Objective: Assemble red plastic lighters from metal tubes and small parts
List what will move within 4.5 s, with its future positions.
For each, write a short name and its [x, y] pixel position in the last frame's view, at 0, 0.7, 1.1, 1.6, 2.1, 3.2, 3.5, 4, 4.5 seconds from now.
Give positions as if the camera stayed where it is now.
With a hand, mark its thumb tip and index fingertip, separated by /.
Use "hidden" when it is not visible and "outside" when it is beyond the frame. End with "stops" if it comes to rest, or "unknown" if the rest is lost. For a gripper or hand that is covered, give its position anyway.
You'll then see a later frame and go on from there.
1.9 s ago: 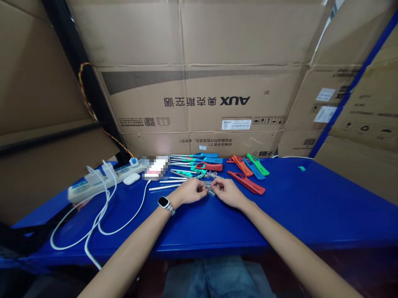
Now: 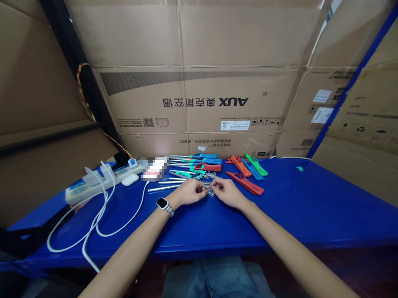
red lighter shell half (base): [247, 185] [240, 179] [242, 181] [214, 195] [200, 196] [196, 177] [200, 200] [197, 203] [197, 203]
red lighter shell half (cover): [245, 181] [239, 176] [242, 179] [215, 192] [199, 193] [196, 192] [211, 175] stops
left hand: [207, 193]/[202, 197] [227, 179]/[230, 178] [233, 180]/[236, 174] [211, 199]/[211, 184] [198, 203]/[200, 189] [186, 177]/[182, 185] [191, 194]/[188, 200] [187, 179]/[189, 180] [191, 178]/[191, 179]
right hand: [212, 188]/[211, 190] [241, 182]/[239, 179] [243, 186]/[242, 177] [216, 202]/[211, 189] [204, 198]/[198, 190] [205, 195]/[206, 197] [213, 178]/[213, 180] [212, 177]/[214, 180] [204, 188]/[207, 186]

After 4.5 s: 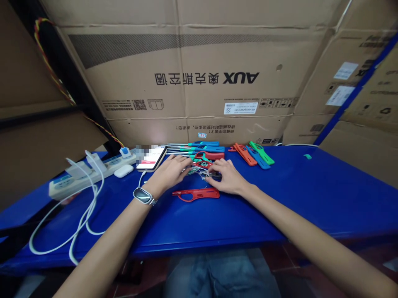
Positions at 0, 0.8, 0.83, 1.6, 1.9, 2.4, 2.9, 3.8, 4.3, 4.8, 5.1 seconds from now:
red lighter shell half (base): [200, 194] [200, 194] [200, 194] [197, 195] [200, 193] [202, 193] [199, 196] [202, 194] [202, 196] [207, 204] [201, 196]
metal tube with wires: hidden [177, 180] [176, 181] [177, 185] [150, 194] [151, 194] [151, 193] [152, 192] [151, 193] stops
clear gas reservoir: hidden hidden hidden hidden hidden hidden [201, 174] [207, 179] [208, 186] [209, 190] [208, 193]
left hand: [191, 168]/[191, 169] [179, 183]/[182, 183] [179, 183]/[182, 183] [183, 187]/[182, 185] [193, 195]/[195, 196] [193, 196]/[198, 197] [194, 195]/[198, 196] [194, 198]/[198, 201] [198, 191]/[200, 187] [202, 201]/[201, 192] [200, 201]/[197, 194]
right hand: [206, 179]/[209, 176] [206, 180]/[198, 180] [206, 182]/[198, 183] [202, 192]/[201, 191] [202, 194]/[201, 194] [201, 194]/[200, 195] [200, 194]/[201, 197] [206, 189]/[201, 180] [209, 189]/[203, 186] [209, 192]/[205, 191] [208, 194]/[204, 193]

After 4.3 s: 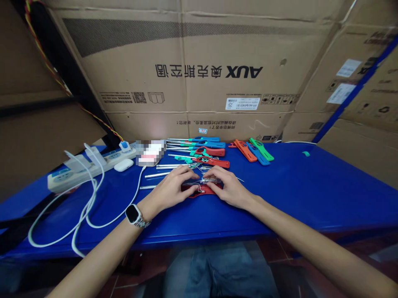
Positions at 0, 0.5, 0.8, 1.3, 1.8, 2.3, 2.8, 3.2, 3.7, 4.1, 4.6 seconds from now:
red lighter shell half (base): [203, 190] [208, 198] [202, 190] stops
metal tube with wires: [152, 188] [153, 188] [151, 190] [151, 190] [148, 191] [146, 191] [158, 190] [167, 190] [177, 189] stops
clear gas reservoir: [209, 180] [210, 185] [209, 187] [207, 188] [206, 187] hidden hidden hidden hidden hidden hidden
left hand: [199, 186]/[201, 182] [204, 195]/[202, 186] [201, 196]/[198, 189] [202, 195]/[197, 189] [192, 184]/[193, 186] [192, 186]/[193, 188] [190, 189]/[194, 193] [188, 191]/[193, 193] [183, 192]/[189, 187] [184, 190]/[186, 189] [183, 188]/[186, 189]
right hand: [210, 184]/[204, 180] [210, 187]/[206, 185] [209, 189]/[205, 188] [208, 188]/[205, 188] [210, 186]/[208, 186] [202, 185]/[200, 187] [204, 186]/[201, 187] stops

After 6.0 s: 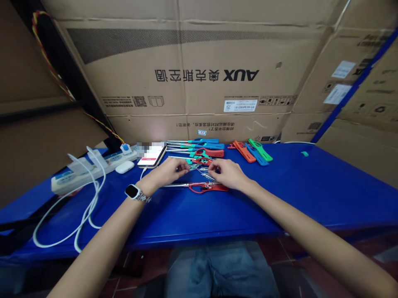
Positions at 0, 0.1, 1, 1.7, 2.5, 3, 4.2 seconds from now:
green plastic trigger: [190, 162] [190, 162] [190, 162] [188, 163] [188, 162] [188, 161] [198, 187]
left hand: [188, 171]/[189, 173] [184, 167]/[185, 170] [169, 164]/[172, 164] [184, 168]/[187, 171] [188, 161]/[186, 165] [186, 157]/[185, 157] [193, 184]/[195, 186]
right hand: [211, 172]/[210, 174] [208, 172]/[206, 173] [192, 163]/[190, 163] [197, 167]/[193, 168] [189, 163]/[189, 163] [191, 163]/[188, 161] [209, 189]/[211, 194]

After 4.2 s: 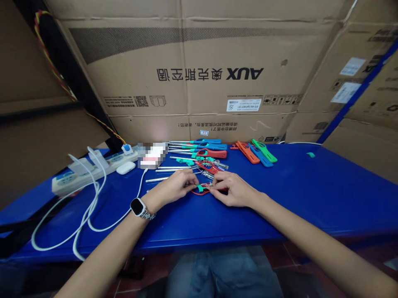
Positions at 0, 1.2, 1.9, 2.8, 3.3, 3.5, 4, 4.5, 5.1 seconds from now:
red lighter shell half (cover): [208, 168] [208, 168] [208, 168] [208, 168] [214, 165] [213, 163] [204, 167] stops
metal tube with wires: [178, 187] [178, 187] [178, 187] [178, 187] [178, 187] [178, 187] [178, 187] [183, 187] [160, 190]
left hand: [195, 185]/[197, 188] [197, 190]/[197, 193] [197, 189]/[198, 192] [195, 188]/[195, 192] [196, 171]/[199, 170] [197, 169]/[201, 163] [187, 167]/[183, 172] [189, 167]/[186, 168] [208, 188]/[209, 183]
right hand: [211, 191]/[214, 196] [204, 186]/[202, 185] [205, 185]/[205, 186] [203, 188]/[201, 186] [214, 169]/[212, 165] [213, 166]/[211, 167] [221, 171]/[218, 170] [214, 180]/[213, 180] [215, 181]/[211, 181]

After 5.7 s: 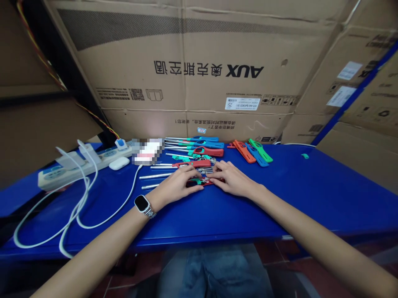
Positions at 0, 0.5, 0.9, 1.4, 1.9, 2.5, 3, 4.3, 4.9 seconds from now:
red lighter shell half (base): [205, 182] [206, 182] [206, 182] [204, 183] [204, 182] [204, 182] [201, 187] [172, 166] [175, 170]
red lighter shell half (cover): [198, 164] [199, 164] [199, 165] [203, 181] [204, 180] [204, 179] [200, 185] [171, 164] [175, 168]
metal tube with wires: [154, 186] [171, 183] [171, 183] [171, 180] [170, 179] [173, 173] [178, 139] [197, 146] [203, 156]
green plastic trigger: [192, 183] [198, 182] [198, 182] [198, 182] [199, 182] [200, 182] [192, 173] hidden hidden
small green plastic collar: hidden hidden hidden hidden hidden hidden [197, 158] [187, 160] [225, 147]
left hand: [204, 187]/[204, 180] [182, 169]/[182, 164] [182, 168]/[186, 164] [186, 184]/[188, 182] [187, 183]/[190, 182] [188, 176]/[190, 172] [193, 156]/[191, 165] [183, 162]/[181, 162] [188, 169]/[186, 172]
right hand: [211, 181]/[205, 180] [196, 167]/[193, 163] [200, 169]/[197, 164] [207, 184]/[202, 180] [208, 182]/[204, 179] [204, 185]/[208, 187] [193, 178]/[200, 181] [186, 163]/[189, 160] [227, 143]/[225, 148]

